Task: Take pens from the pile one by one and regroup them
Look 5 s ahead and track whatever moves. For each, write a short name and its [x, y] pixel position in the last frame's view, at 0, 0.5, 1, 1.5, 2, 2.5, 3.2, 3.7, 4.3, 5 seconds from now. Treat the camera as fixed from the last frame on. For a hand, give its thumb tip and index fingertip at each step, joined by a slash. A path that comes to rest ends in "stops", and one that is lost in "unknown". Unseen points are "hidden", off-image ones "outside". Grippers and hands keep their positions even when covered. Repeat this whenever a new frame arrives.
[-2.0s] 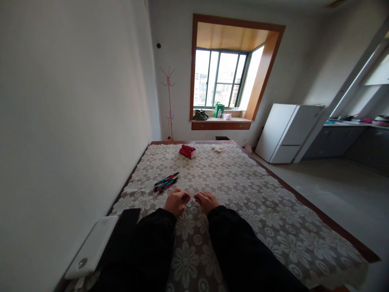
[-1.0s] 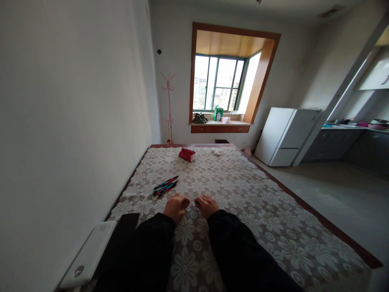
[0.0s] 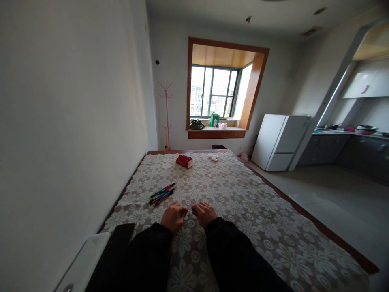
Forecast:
blue pen: [194, 212] [193, 211] [193, 210] [198, 209] [201, 207] [199, 208] [198, 209] [198, 209] [198, 209] [193, 211]
left hand: [186, 212]/[189, 213] [186, 213]/[191, 213] [186, 212]/[191, 210] [188, 215]/[187, 197] [181, 209]/[183, 207] [182, 211]/[185, 208] [183, 211]/[186, 208] [183, 211]/[186, 208] [183, 211]/[186, 208] [187, 212]/[189, 210]

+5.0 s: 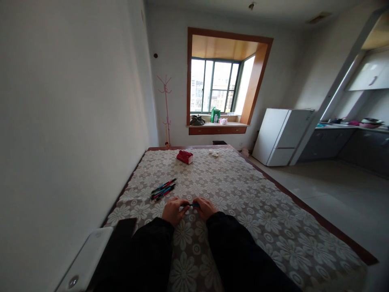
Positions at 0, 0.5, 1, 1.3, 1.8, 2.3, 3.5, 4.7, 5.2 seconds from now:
left hand: [188, 207]/[190, 204] [188, 207]/[190, 205] [188, 207]/[191, 204] [188, 206]/[190, 205] [187, 206]/[190, 205] [186, 207]/[190, 204] [186, 205]/[188, 203] [184, 199]/[183, 198] [180, 195]/[179, 209]
right hand: [196, 207]/[193, 205] [195, 206]/[191, 206] [194, 206]/[193, 206] [193, 205]/[193, 205] [193, 207]/[193, 205] [193, 207]/[193, 203] [195, 205]/[193, 201] [199, 201]/[200, 207] [199, 199]/[199, 198]

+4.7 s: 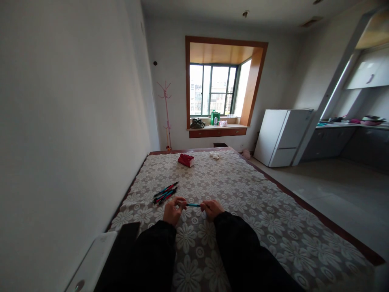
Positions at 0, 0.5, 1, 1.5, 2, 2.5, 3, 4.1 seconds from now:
blue pen: [193, 205] [194, 202] [194, 202] [193, 202] [191, 203] [194, 205] [190, 202] [223, 190]
left hand: [187, 202]/[186, 201] [182, 198]/[182, 213] [181, 197]/[183, 206] [181, 198]/[179, 211] [180, 198]/[178, 210] [181, 199]/[179, 210] [177, 197]/[175, 209] [171, 203]/[171, 196]
right hand: [201, 204]/[203, 210] [201, 202]/[201, 201] [201, 202]/[201, 203] [202, 202]/[201, 201] [200, 204]/[201, 203] [202, 200]/[205, 209] [200, 205]/[199, 203] [231, 193]/[231, 190]

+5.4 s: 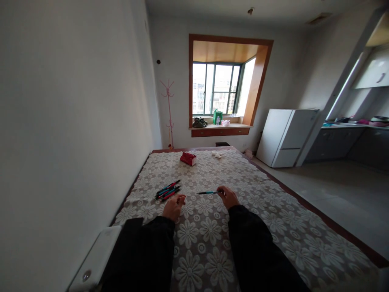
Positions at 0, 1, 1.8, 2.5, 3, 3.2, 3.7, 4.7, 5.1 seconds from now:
blue pen: [210, 192] [197, 203] [225, 195] [224, 191] [228, 190] stops
red pen: [171, 195] [171, 195] [179, 195] [187, 196] [192, 204] [194, 203] stops
left hand: [184, 197]/[186, 197] [187, 204]/[187, 208] [173, 202]/[175, 194] [184, 202]/[186, 195] [194, 208]/[193, 204] [191, 204]/[189, 202] [188, 202]/[187, 203] [188, 202]/[188, 205] [188, 200]/[188, 209]
right hand: [220, 193]/[218, 192] [206, 204]/[206, 205] [227, 195]/[224, 190] [224, 193]/[223, 185] [197, 212]/[194, 205] [202, 207]/[199, 206] [203, 201]/[203, 202] stops

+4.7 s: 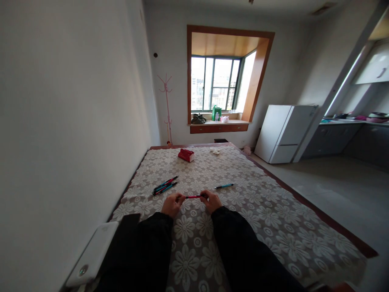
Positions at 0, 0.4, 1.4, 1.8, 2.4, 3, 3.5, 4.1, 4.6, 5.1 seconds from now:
red pen: [193, 197] [192, 198] [194, 199] [196, 199] [199, 200] [202, 201] stops
left hand: [185, 198]/[185, 201] [184, 196]/[184, 204] [187, 202]/[186, 200] [185, 202]/[185, 202] [180, 205]/[182, 202] [178, 203]/[180, 200] [183, 204]/[187, 201] [179, 201]/[182, 197] [183, 205]/[185, 204] [184, 205]/[185, 204]

